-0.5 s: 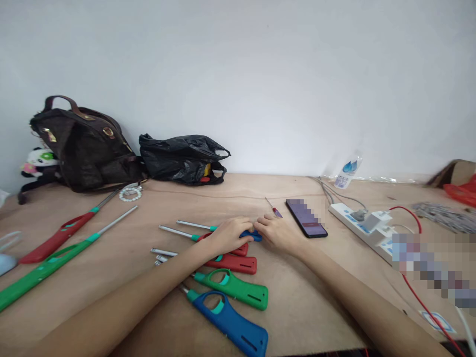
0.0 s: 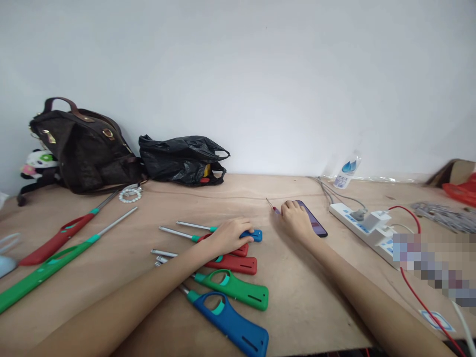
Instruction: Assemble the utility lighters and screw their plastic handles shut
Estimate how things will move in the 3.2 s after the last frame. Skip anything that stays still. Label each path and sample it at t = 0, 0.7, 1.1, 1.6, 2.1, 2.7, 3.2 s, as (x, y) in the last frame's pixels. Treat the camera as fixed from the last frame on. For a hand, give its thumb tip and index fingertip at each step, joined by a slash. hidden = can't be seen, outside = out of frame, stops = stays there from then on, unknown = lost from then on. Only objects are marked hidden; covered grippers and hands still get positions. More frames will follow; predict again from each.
small screwdriver with red and purple handle: (274, 208) (276, 212) (272, 212) (268, 213) (266, 213) (264, 214) (261, 215)
right hand: (284, 212)/(284, 213) (283, 197)/(285, 201) (278, 203)/(277, 204) (272, 205)/(269, 204) (263, 204)/(264, 208) (261, 210)/(262, 209) (258, 209)/(258, 210)

